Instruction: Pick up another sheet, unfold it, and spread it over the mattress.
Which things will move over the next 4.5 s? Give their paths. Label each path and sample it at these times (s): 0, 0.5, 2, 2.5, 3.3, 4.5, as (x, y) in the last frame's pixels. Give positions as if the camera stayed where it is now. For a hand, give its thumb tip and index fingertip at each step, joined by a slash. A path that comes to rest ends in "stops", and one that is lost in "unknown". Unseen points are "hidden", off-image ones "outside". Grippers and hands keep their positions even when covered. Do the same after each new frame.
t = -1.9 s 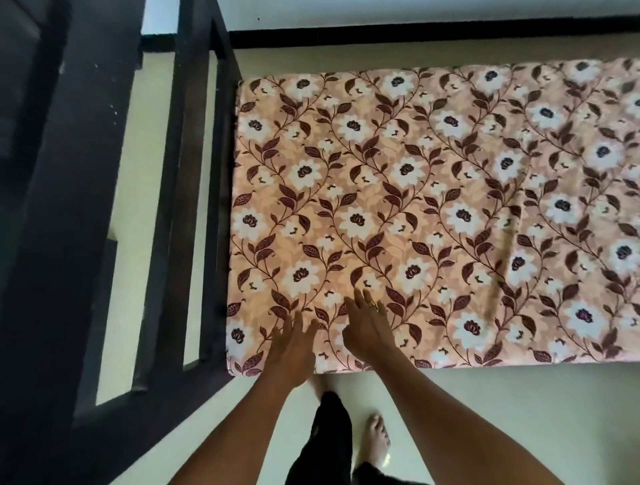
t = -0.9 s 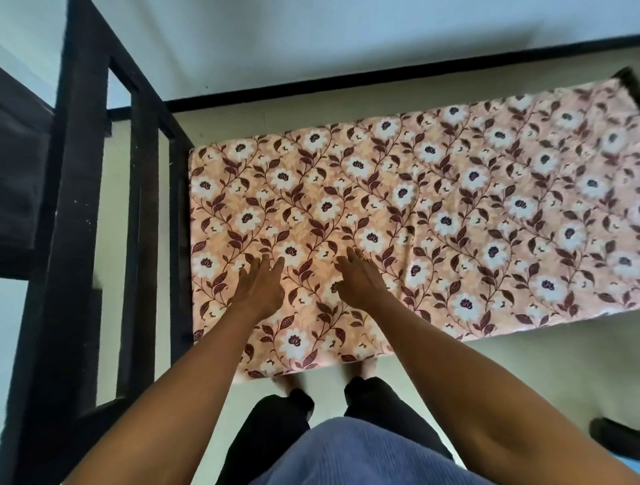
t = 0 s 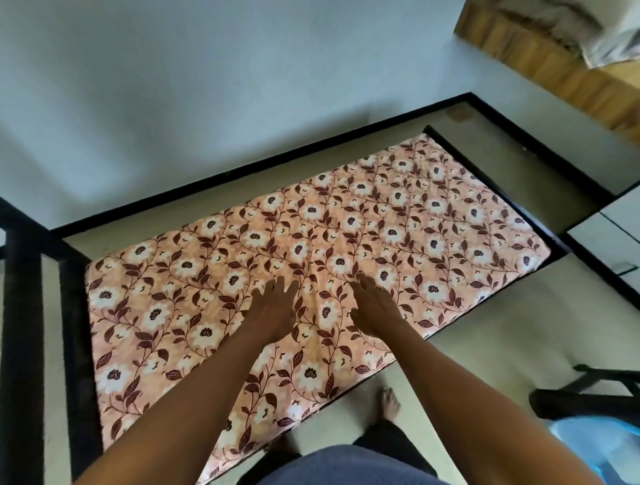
left hand: (292, 309)/(294, 278) (355, 311)/(344, 284) (391, 304)/(380, 288) (425, 313)/(407, 293) (424, 292)/(412, 274) (450, 223)/(443, 208)
right hand: (354, 311)/(353, 284) (409, 295)/(400, 272) (382, 256)/(383, 242) (417, 270)/(418, 255) (444, 288)/(438, 274) (474, 217)/(477, 206)

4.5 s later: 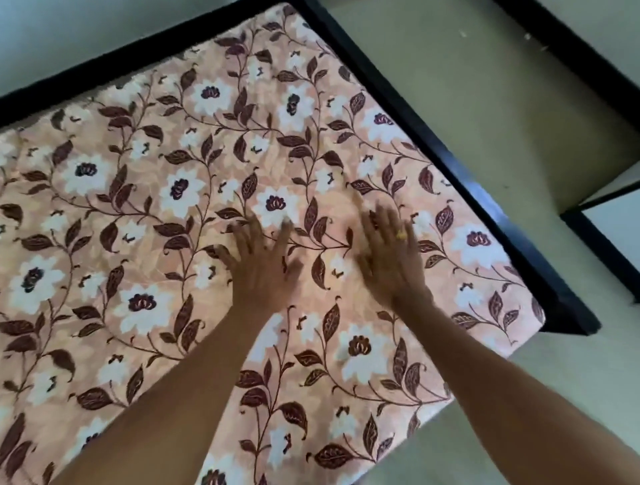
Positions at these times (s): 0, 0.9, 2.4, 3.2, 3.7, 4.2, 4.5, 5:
left hand: (300, 259)/(284, 220) (398, 240)/(400, 196) (373, 296)/(323, 237) (413, 270)/(356, 231) (380, 210)/(311, 228) (387, 153)/(345, 167) (338, 110)/(295, 126) (315, 50)/(246, 77)
right hand: (358, 246)/(369, 209) (429, 276)/(451, 244) (374, 216)/(386, 175) (426, 215)/(395, 198) (343, 158)/(312, 132) (303, 124)/(267, 109) (294, 102)/(256, 88) (298, 57)/(247, 40)

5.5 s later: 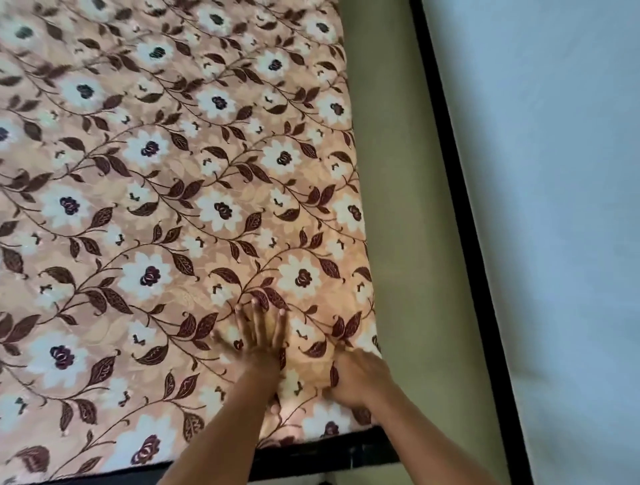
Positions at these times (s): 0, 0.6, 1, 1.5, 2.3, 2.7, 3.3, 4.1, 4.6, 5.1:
left hand: (284, 409)/(270, 309) (265, 255)/(223, 229) (350, 216)/(314, 194) (334, 154)/(285, 161) outside outside outside outside outside outside
right hand: (321, 395)/(340, 358) (291, 254)/(280, 223) (321, 160)/(327, 127) (327, 113)/(315, 100) outside outside outside outside outside outside

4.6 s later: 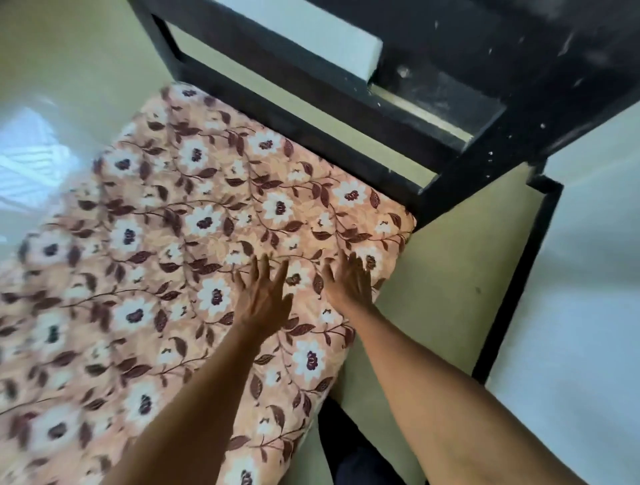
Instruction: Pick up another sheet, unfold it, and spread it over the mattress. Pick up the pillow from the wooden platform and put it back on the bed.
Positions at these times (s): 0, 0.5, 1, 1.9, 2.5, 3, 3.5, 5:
left hand: (294, 292)/(284, 254) outside outside unknown
right hand: (324, 262)/(344, 247) outside/(110, 444) outside unknown

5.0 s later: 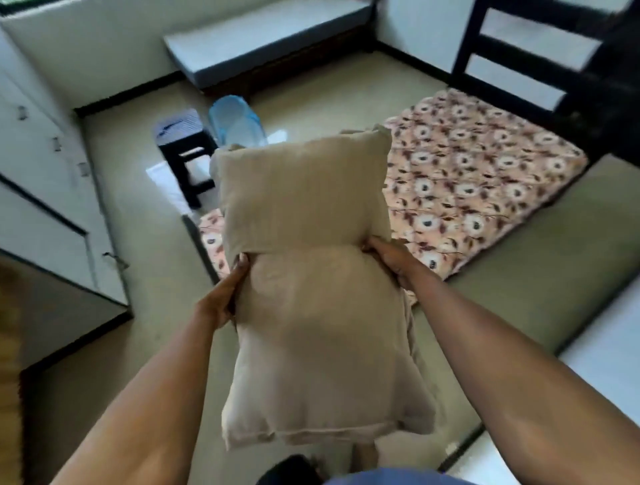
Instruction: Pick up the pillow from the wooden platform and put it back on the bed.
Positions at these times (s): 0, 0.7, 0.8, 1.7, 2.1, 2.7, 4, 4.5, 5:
stack of beige pillows: (315, 290) (491, 189) (513, 179) (564, 97) (534, 84) (515, 94) (516, 89) (512, 103) (513, 96)
left hand: (248, 248)/(259, 260) (462, 130)/(465, 150) (489, 120)/(491, 139) (524, 95)/(539, 99) (506, 81)/(514, 85) (501, 101)/(491, 114) (497, 91)/(487, 112) (500, 101)/(479, 121) (541, 118)/(515, 130)
right hand: (362, 244)/(362, 247) (560, 146)/(551, 158) (585, 137)/(575, 150) (575, 46)/(580, 51) (539, 41)/(545, 47) (520, 56)/(528, 56) (527, 53)/(528, 51) (520, 71)/(525, 60) (541, 96)/(546, 80)

